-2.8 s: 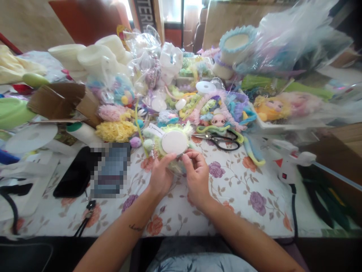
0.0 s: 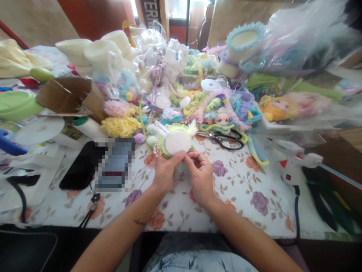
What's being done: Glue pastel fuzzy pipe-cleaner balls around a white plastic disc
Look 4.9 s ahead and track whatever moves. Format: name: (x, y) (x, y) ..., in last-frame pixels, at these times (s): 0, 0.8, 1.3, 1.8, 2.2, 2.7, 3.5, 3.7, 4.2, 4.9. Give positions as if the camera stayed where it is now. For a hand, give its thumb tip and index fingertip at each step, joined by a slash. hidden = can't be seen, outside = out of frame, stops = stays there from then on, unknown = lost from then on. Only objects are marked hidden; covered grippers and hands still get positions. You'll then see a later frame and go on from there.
white disc with fuzzy green trim, balls and tag: (178, 144) (180, 142) (185, 146) (195, 154) (194, 154) (195, 153) (197, 151) stops
left hand: (186, 151)/(178, 140) (185, 149)/(181, 147) (190, 154)/(185, 143) (196, 163)/(187, 145) (196, 162)/(186, 145) (195, 162)/(186, 142) (195, 158)/(185, 139) (195, 160)/(183, 138) (196, 161)/(184, 138) (196, 160)/(174, 131)
right hand: (186, 154)/(187, 158) (186, 155)/(186, 158) (215, 139)/(221, 133) (202, 153)/(205, 138) (202, 153)/(205, 140) (203, 152)/(207, 141) (206, 148)/(211, 140) stops

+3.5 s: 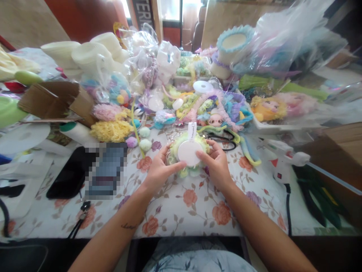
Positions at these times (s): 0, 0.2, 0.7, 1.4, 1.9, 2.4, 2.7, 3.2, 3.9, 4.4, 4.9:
left hand: (187, 161)/(178, 142) (187, 163)/(175, 140) (188, 164)/(176, 141) (188, 163)/(167, 134) (189, 164)/(167, 134) (190, 164)/(164, 134) (190, 163)/(164, 133) (188, 162)/(169, 134) (184, 158)/(166, 135) (183, 157)/(166, 135) (184, 156)/(170, 138)

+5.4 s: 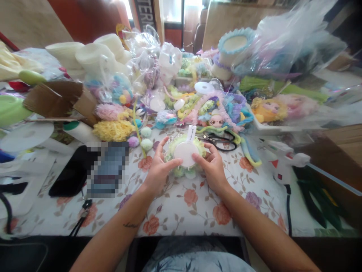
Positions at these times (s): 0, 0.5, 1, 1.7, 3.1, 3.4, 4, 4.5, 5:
white disc with fuzzy green trim, balls and tag: (186, 155) (187, 154) (188, 154) (188, 155) (187, 154) (187, 156) (187, 155) (192, 150) (188, 170)
left hand: (183, 158)/(169, 137) (184, 157)/(170, 136) (186, 158)/(171, 137) (185, 159)/(169, 136) (186, 160)/(178, 144) (186, 159)/(179, 145) (186, 158)/(179, 146) (160, 140)/(174, 145) (184, 166)/(183, 148)
right hand: (194, 153)/(200, 146) (195, 153)/(202, 145) (196, 153)/(202, 145) (195, 153)/(202, 144) (195, 152)/(201, 145) (196, 153)/(202, 145) (196, 152)/(201, 145) (201, 149)/(202, 141) (194, 160)/(194, 146)

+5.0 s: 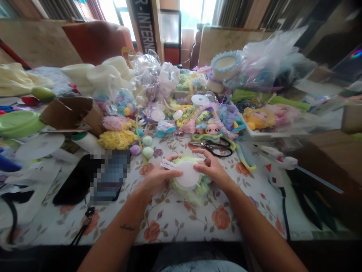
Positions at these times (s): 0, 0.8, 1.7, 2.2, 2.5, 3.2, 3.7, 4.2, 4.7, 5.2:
white disc with fuzzy green trim, balls and tag: (188, 175) (177, 155) (185, 160) (189, 152) (181, 153) (164, 149) (164, 149) (164, 149) (163, 147) (159, 146)
long pastel green, blue and yellow fuzzy strand: (227, 141) (227, 141) (227, 141) (227, 141) (227, 141) (220, 139) (282, 130) (247, 173) (237, 170) (237, 184)
left hand: (184, 171)/(183, 154) (172, 154)/(171, 148) (171, 152)/(172, 149) (186, 163)/(182, 148) (177, 157)/(174, 147) (158, 149)/(159, 142) stops
right hand: (192, 165)/(192, 152) (200, 153)/(200, 147) (192, 163)/(194, 149) (194, 158)/(199, 146) (190, 163)/(195, 148) (221, 138)/(216, 137) (357, 96)/(333, 114) (243, 134)/(237, 133) (204, 163)/(200, 152) (210, 153)/(208, 132)

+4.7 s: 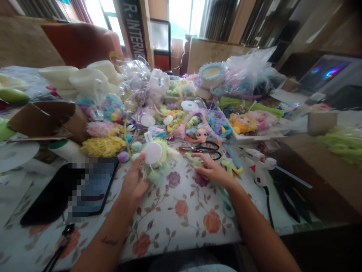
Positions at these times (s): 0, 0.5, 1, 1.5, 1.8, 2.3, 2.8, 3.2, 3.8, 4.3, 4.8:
white disc with fuzzy green trim, balls and tag: (153, 153) (149, 152) (165, 201) (166, 201) (170, 191) (152, 175) (156, 165) (160, 158) (178, 171) (181, 173) (182, 172)
long pastel green, blue and yellow fuzzy strand: (225, 172) (226, 186) (227, 196) (226, 185) (203, 164) (207, 162) (219, 165) stops
left hand: (148, 155)/(152, 148) (148, 156)/(150, 149) (155, 206)/(169, 170) (158, 202)/(166, 175) (163, 189)/(168, 168) (150, 174)/(154, 161) unknown
right hand: (194, 167)/(190, 157) (200, 157)/(198, 137) (184, 188)/(191, 195) (197, 170)/(190, 170) (207, 155)/(205, 155) (217, 152)/(215, 151) (191, 163)/(189, 162) (188, 171)/(188, 173) (185, 179)/(194, 150) (185, 179)/(190, 153) (187, 173)/(192, 153)

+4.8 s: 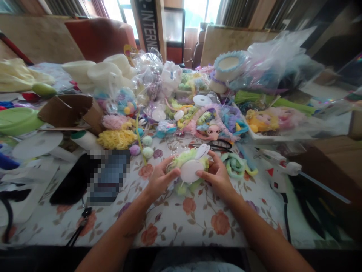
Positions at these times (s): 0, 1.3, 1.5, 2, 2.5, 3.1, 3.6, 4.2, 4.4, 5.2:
white disc with fuzzy green trim, balls and tag: (191, 170) (200, 157) (199, 158) (190, 163) (189, 166) (184, 164) (179, 160) (189, 177) (192, 185) (191, 158)
left hand: (182, 166)/(183, 161) (170, 158)/(169, 143) (184, 175)/(186, 153) (189, 173)/(178, 147) (188, 175)/(187, 157) (183, 169)/(179, 151) (177, 163)/(175, 148) (184, 180)/(184, 155) (184, 185)/(180, 152) unknown
right hand: (197, 172)/(203, 151) (203, 160)/(203, 150) (202, 161)/(205, 152) (193, 168)/(199, 158) (192, 174)/(192, 156) (206, 164)/(212, 152) (206, 164)/(207, 162) (206, 151)/(206, 142) (192, 172)/(186, 158) (196, 158)/(206, 146)

